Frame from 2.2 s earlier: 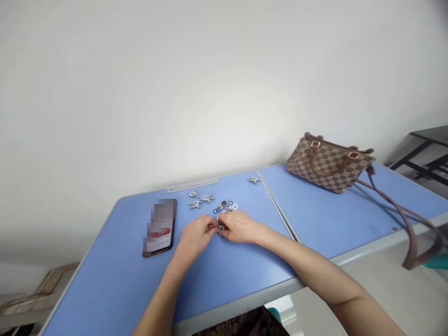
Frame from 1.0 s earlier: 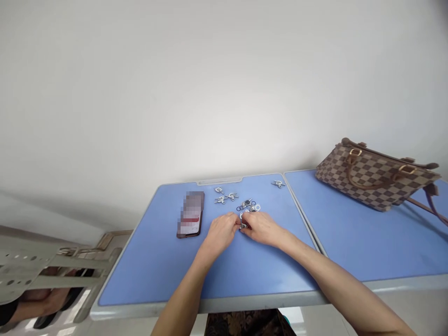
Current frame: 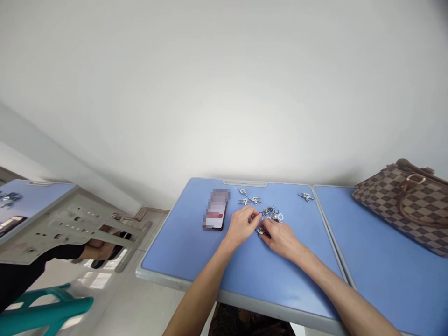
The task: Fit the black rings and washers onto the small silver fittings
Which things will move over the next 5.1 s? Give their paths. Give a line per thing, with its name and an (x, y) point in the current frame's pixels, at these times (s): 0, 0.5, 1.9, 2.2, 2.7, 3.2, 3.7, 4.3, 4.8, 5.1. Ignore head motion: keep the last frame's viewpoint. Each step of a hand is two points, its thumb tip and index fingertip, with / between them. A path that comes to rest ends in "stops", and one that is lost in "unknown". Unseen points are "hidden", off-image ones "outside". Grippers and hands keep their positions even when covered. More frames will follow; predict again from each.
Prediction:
left hand: (259, 215)/(259, 220) (254, 210)/(255, 214) (262, 231)/(263, 227) (265, 237)/(267, 230) (265, 236)/(267, 227) (265, 232)/(268, 229) (264, 232)/(268, 232) stops
right hand: (262, 233)/(263, 230) (260, 232)/(260, 229) (291, 214)/(289, 213) (284, 222)/(280, 220) (281, 226)/(276, 225) (276, 237)/(277, 236) (277, 236)/(276, 240) (276, 236)/(275, 241) (283, 222)/(280, 224) (279, 224)/(274, 224)

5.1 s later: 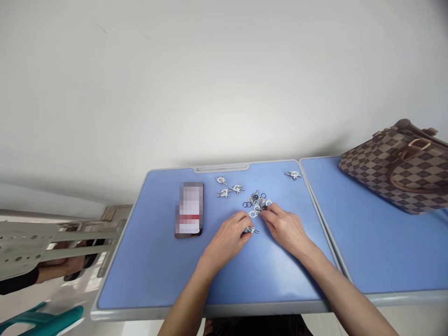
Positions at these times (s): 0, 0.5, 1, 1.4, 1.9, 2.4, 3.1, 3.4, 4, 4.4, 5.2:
right hand: (267, 215)/(260, 216) (263, 218)/(261, 219) (259, 224)/(258, 226) (257, 230)/(255, 234) (259, 232)/(253, 235) (259, 229)/(254, 233) (262, 229)/(255, 235) (262, 229)/(254, 233) (259, 229)/(254, 232) stops

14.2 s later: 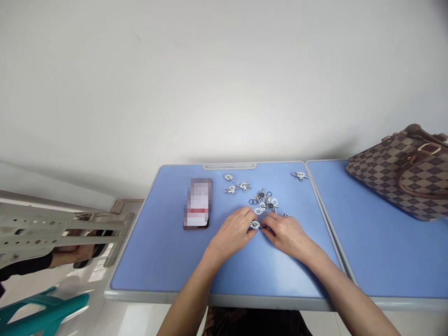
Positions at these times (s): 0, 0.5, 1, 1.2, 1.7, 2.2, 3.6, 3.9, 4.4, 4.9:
right hand: (265, 227)/(265, 228) (266, 227)/(267, 230) (266, 228)/(267, 231) (265, 228)/(267, 232) (263, 224)/(260, 227) (264, 224)/(261, 228) (271, 215)/(266, 219) (270, 217)/(264, 221) (262, 223)/(263, 221) (268, 217)/(257, 206)

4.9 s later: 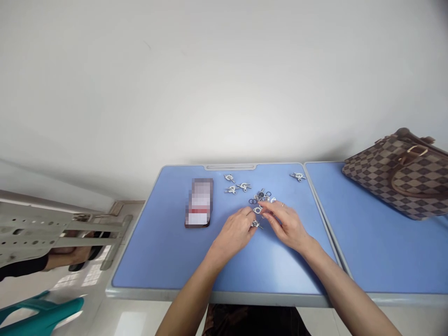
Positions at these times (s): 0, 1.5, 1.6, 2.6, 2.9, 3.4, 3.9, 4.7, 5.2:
left hand: (254, 225)/(256, 226) (256, 225)/(258, 223) (256, 225)/(259, 223) (257, 226)/(257, 223) (258, 225)/(257, 223) (256, 224)/(261, 219) (255, 222)/(257, 222) (260, 224)/(258, 220) (260, 221)/(258, 217)
right hand: (267, 215)/(257, 204) (265, 215)/(262, 211) (267, 214)/(263, 208) (263, 221)/(256, 217) (262, 221)/(255, 217) (262, 223)/(251, 211) (256, 219)/(256, 218) (262, 215)/(262, 215) (262, 217)/(259, 221)

